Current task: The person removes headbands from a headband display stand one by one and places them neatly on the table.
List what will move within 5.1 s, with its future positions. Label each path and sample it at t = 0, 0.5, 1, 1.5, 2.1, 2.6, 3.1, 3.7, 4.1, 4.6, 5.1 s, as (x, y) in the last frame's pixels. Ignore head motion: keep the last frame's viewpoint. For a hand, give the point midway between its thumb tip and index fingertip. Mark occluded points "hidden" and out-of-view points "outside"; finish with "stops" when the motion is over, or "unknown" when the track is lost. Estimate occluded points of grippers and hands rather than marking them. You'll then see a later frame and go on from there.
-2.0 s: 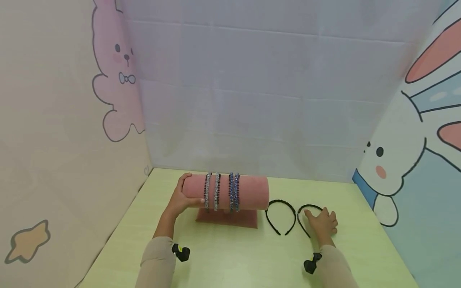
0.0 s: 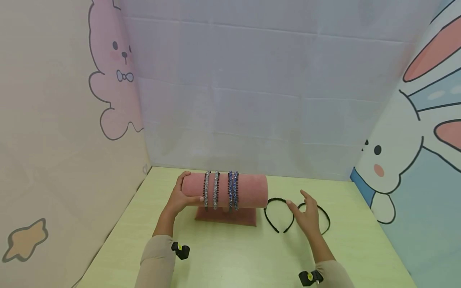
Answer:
right hand: (294, 196) (283, 187) (275, 183) (267, 179) (254, 175) (243, 174) (237, 176) (234, 181) (232, 184) (234, 186) (236, 185)

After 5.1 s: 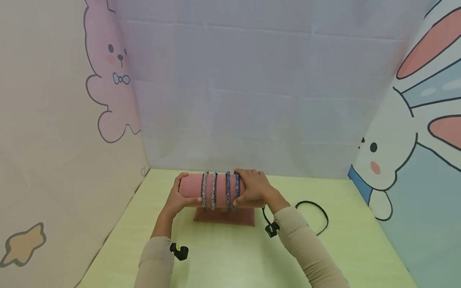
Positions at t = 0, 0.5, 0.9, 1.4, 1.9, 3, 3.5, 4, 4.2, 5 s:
blue rhinestone headband: (238, 189) (239, 189) (241, 189) (245, 189) (249, 188) (257, 187) (258, 187) (262, 188) (262, 188) (269, 190)
right hand: (233, 185) (234, 186) (236, 185) (241, 185) (244, 184) (252, 183) (252, 184) (257, 184) (257, 185) (263, 186)

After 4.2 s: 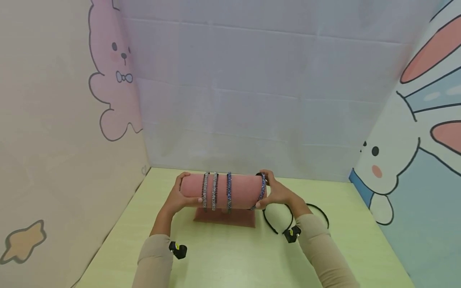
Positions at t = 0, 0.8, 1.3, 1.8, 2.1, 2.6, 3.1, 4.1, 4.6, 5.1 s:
blue rhinestone headband: (263, 190) (270, 191) (274, 193) (278, 195) (282, 196) (283, 199) (284, 203) (295, 209) (302, 212) (307, 216)
right hand: (258, 186) (264, 187) (270, 191) (276, 192) (281, 192) (283, 193) (285, 195) (294, 201) (302, 205) (308, 208)

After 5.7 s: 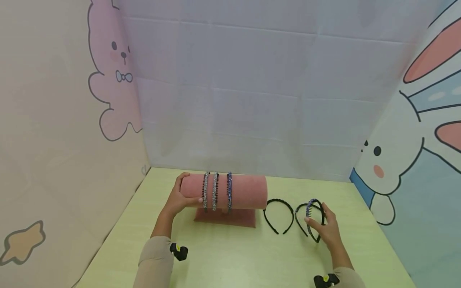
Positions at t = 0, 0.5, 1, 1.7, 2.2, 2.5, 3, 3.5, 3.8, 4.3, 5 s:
blue rhinestone headband: (315, 219) (325, 221) (335, 224) (346, 221) (346, 225) (345, 226) (345, 229) (345, 230) (347, 228) stops
right hand: (315, 211) (325, 214) (335, 216) (347, 213) (346, 216) (344, 219) (343, 226) (345, 228) (346, 227) (344, 225) (347, 222)

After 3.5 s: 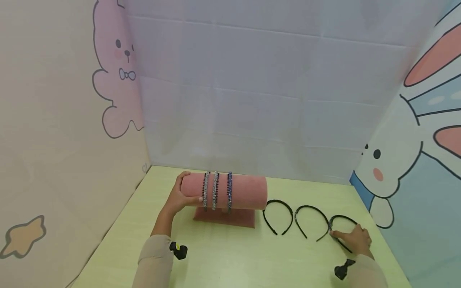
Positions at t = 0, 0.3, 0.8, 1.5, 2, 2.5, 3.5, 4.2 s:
right hand: (344, 230) (345, 229) (343, 227) (346, 224) (336, 215) (329, 211) (297, 198) (279, 190)

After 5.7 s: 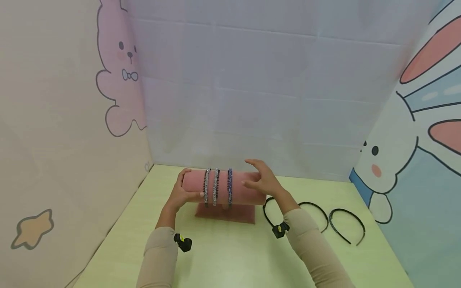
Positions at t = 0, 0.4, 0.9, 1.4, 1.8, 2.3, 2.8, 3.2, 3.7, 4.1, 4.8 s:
blue rhinestone headband: (230, 187) (230, 187) (230, 187) (230, 185) (230, 185) (234, 185) (237, 185) (240, 185) (245, 185) (246, 185) (250, 185)
right hand: (243, 172) (235, 173) (229, 174) (226, 178) (226, 179) (229, 180) (233, 180) (237, 181) (241, 182) (242, 181) (245, 181)

